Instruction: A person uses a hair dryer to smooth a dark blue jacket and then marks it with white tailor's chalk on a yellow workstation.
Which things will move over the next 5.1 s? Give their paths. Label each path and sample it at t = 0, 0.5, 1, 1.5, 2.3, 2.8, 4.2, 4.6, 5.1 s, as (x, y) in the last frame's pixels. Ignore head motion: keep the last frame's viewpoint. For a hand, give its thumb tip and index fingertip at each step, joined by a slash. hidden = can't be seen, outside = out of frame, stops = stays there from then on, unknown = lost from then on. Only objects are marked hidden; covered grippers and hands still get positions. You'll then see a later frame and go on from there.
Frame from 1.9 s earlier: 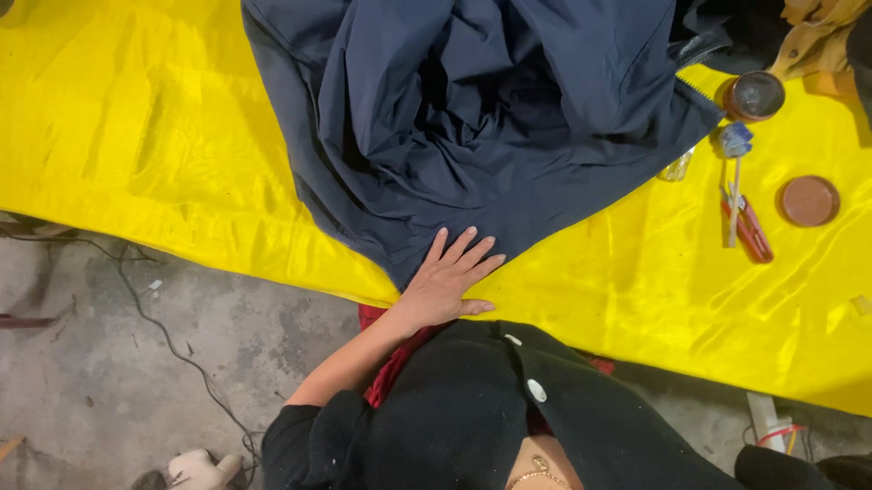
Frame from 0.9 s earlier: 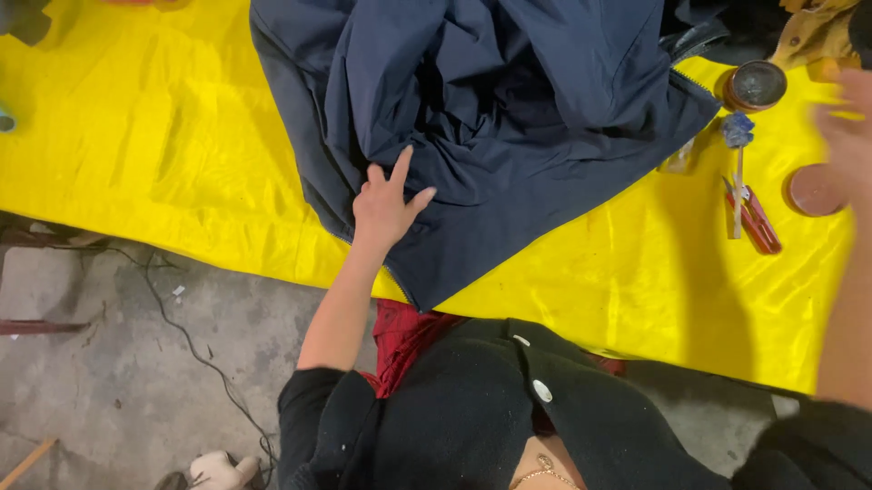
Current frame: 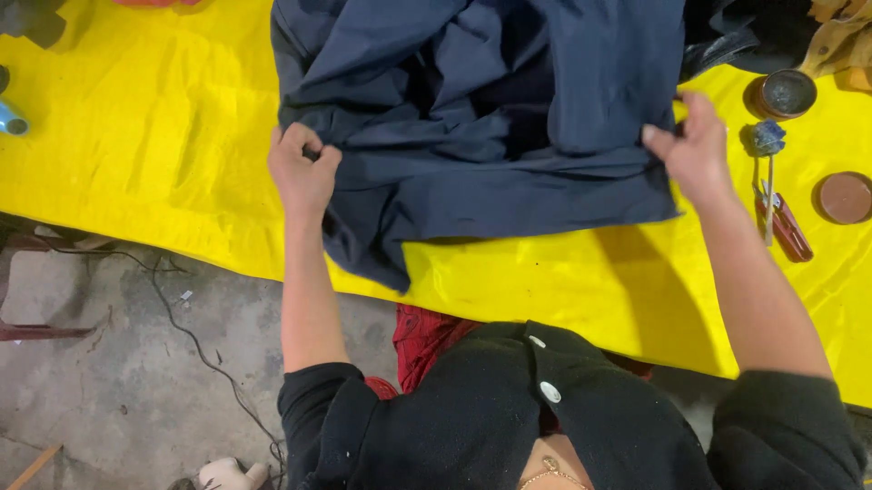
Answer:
dark blue jacket: (477, 120) (462, 136) (466, 136) (467, 132) (463, 129) (459, 132) (456, 140) stops
left hand: (327, 145)/(319, 154) (511, 171)/(524, 139) (451, 127)/(450, 132) (580, 198)/(591, 194) (565, 210)/(567, 117) (582, 155)/(595, 115) (534, 235)/(525, 157) (536, 250)/(534, 186) (533, 251)/(541, 186)
right hand: (644, 124)/(671, 94) (625, 213)/(627, 182) (673, 203)/(672, 201) (660, 117)/(662, 110) (678, 77)/(677, 87) (574, 241)/(559, 212) (525, 218)/(525, 165) (530, 237)/(538, 186) (608, 223)/(615, 189)

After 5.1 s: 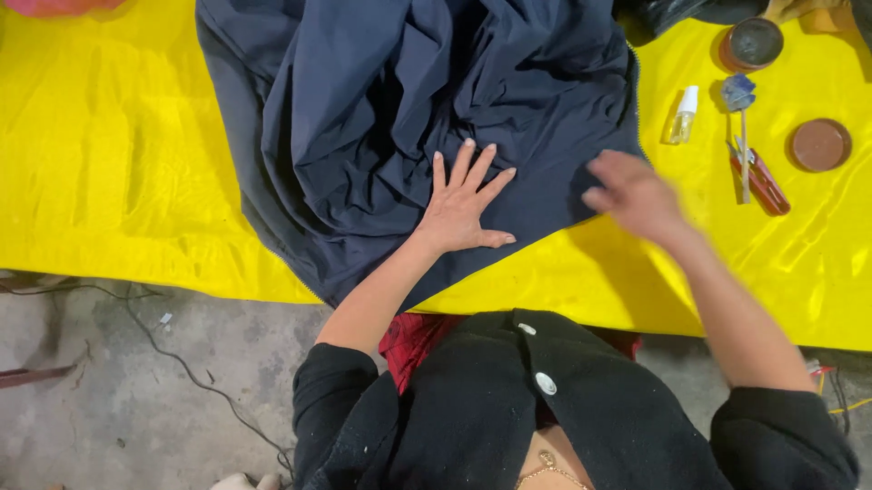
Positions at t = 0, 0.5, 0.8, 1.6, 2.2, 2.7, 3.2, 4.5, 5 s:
stick with blue cloth-wrapped tip: (741, 125) (730, 98) (707, 104) (558, 183) (625, 187) (636, 181) (626, 138) (564, 117) (579, 128)
left hand: (514, 237)/(514, 168) (512, 243)/(515, 162) (520, 230)/(515, 152) (520, 234)/(514, 149) (516, 242)/(517, 152) (517, 243)/(515, 151) (510, 225)/(494, 151) (508, 223)/(481, 146) (510, 222)/(482, 146)
right hand: (586, 199)/(590, 164) (735, 106)/(734, 72) (713, 115)/(698, 85) (562, 197)/(554, 179) (631, 199)/(628, 179) (634, 190)/(636, 171) (633, 151)/(630, 128) (576, 120)/(566, 103) (597, 137)/(587, 112)

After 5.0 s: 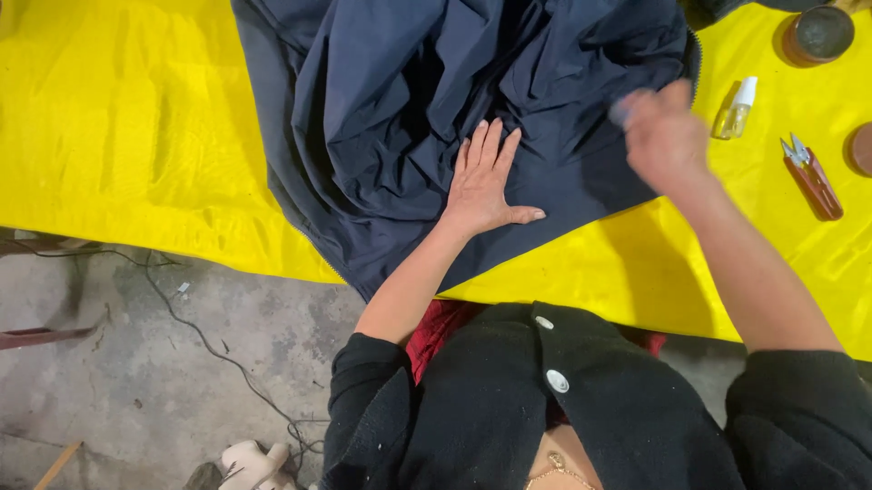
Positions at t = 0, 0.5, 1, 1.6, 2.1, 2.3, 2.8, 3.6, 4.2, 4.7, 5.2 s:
stick with blue cloth-wrapped tip: (621, 116) (530, 174) (509, 165) (519, 107) (592, 130) (559, 166) (511, 218) (563, 167) (586, 180) (653, 127) (676, 125)
left hand: (542, 212)/(519, 131) (505, 187)/(497, 112) (510, 203)/(488, 118) (513, 200)/(485, 116) (512, 206)/(495, 119) (514, 211)/(511, 135) (506, 175)/(501, 132) (505, 170)/(507, 134) (510, 183)/(506, 136) (600, 150)/(623, 140) (559, 106)/(566, 76)
right hand: (640, 127)/(631, 100) (534, 186)/(516, 175) (519, 176)/(505, 160) (538, 113)/(521, 94) (605, 140)/(596, 121) (572, 169)/(564, 163) (521, 228)/(512, 217) (568, 174)/(559, 160) (594, 193)/(586, 173) (650, 123)/(652, 94) (673, 115)/(680, 98)

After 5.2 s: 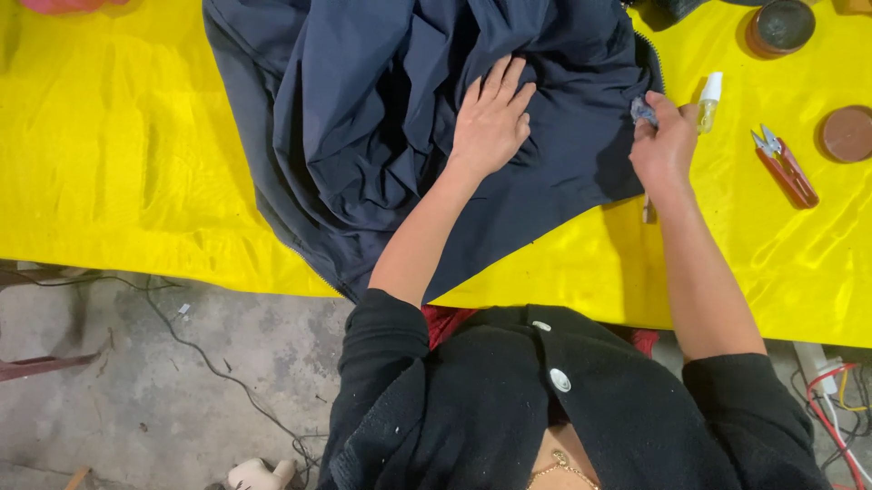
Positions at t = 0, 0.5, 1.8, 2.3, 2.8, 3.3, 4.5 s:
stick with blue cloth-wrapped tip: (644, 122) (650, 84) (631, 89) (605, 98) (545, 109) (585, 106) (569, 120)
left hand: (530, 111)/(534, 82) (523, 115)/(523, 81) (509, 123)/(523, 80) (506, 121)/(521, 82) (491, 115)/(517, 79) (504, 109)/(516, 96) (519, 120)/(514, 91)
right hand: (640, 113)/(647, 96) (654, 92)/(661, 71) (645, 105)/(639, 94) (609, 102)/(606, 85) (546, 114)/(537, 95) (594, 109)/(583, 96) (575, 126)/(565, 107)

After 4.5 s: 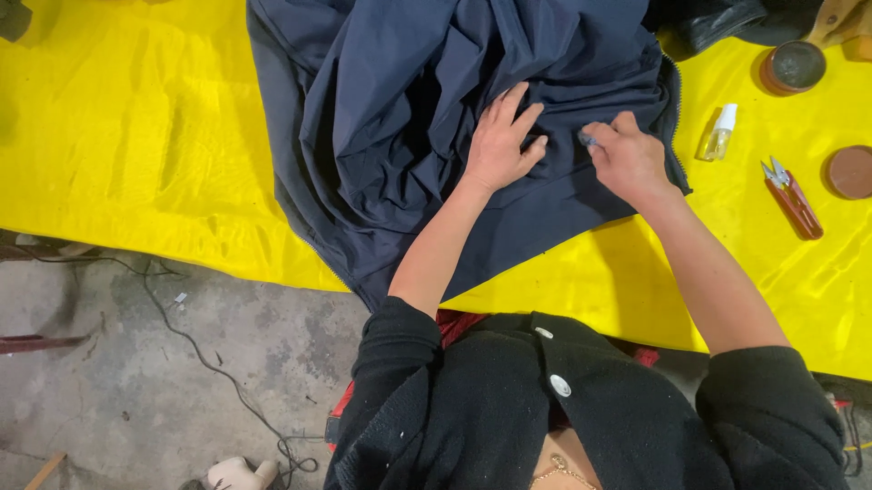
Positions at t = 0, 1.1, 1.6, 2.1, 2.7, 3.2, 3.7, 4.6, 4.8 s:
stick with blue cloth-wrapped tip: (589, 140) (815, 77) (831, 63) (812, 74) (676, 82) (638, 105) (565, 166) (539, 151) (599, 126)
left hand: (542, 136)/(539, 107) (523, 124)/(542, 104) (521, 130)/(539, 106) (520, 128)/(536, 104) (515, 124)/(531, 105) (514, 124)/(533, 105) (511, 132)/(533, 102) (505, 132)/(527, 111) (510, 127)/(526, 108)
right hand: (594, 147)/(586, 127) (805, 87)/(809, 61) (828, 67)/(834, 53) (808, 74)/(801, 51) (681, 90)/(673, 73) (649, 112)/(636, 93) (564, 174)/(549, 162) (544, 160)/(536, 139) (609, 135)/(602, 121)

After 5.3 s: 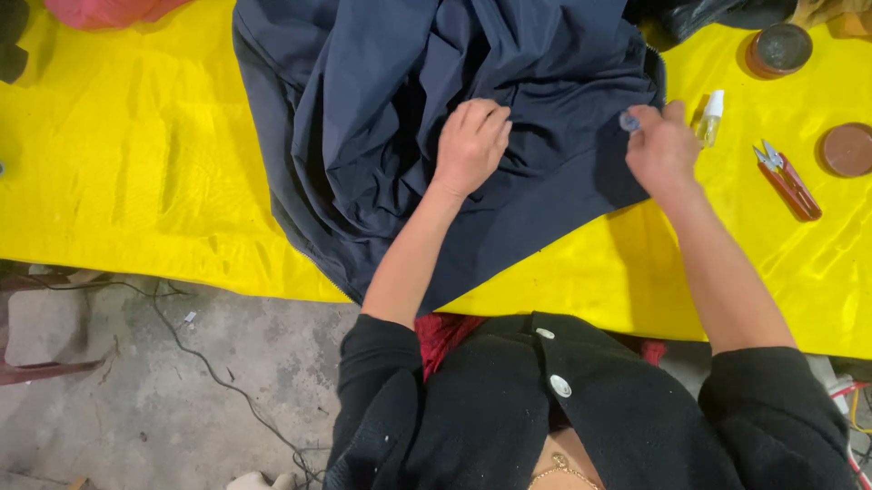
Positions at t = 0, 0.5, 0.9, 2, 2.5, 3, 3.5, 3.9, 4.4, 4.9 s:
stick with blue cloth-wrapped tip: (631, 125) (620, 158) (617, 154) (542, 162) (513, 196) (548, 197) (593, 189) (610, 193) (778, 42) (798, 67)
left hand: (509, 123)/(509, 109) (506, 95)/(510, 95) (495, 114)/(507, 101) (489, 143)/(501, 120) (504, 158)/(503, 117) stops
right hand: (634, 129)/(632, 109) (609, 158)/(607, 137) (606, 158)/(607, 135) (551, 170)/(539, 148) (519, 204)/(506, 183) (551, 202)/(541, 182) (599, 197)/(588, 178) (607, 203)/(596, 185) (777, 47)/(788, 36) (688, 111)/(703, 83)

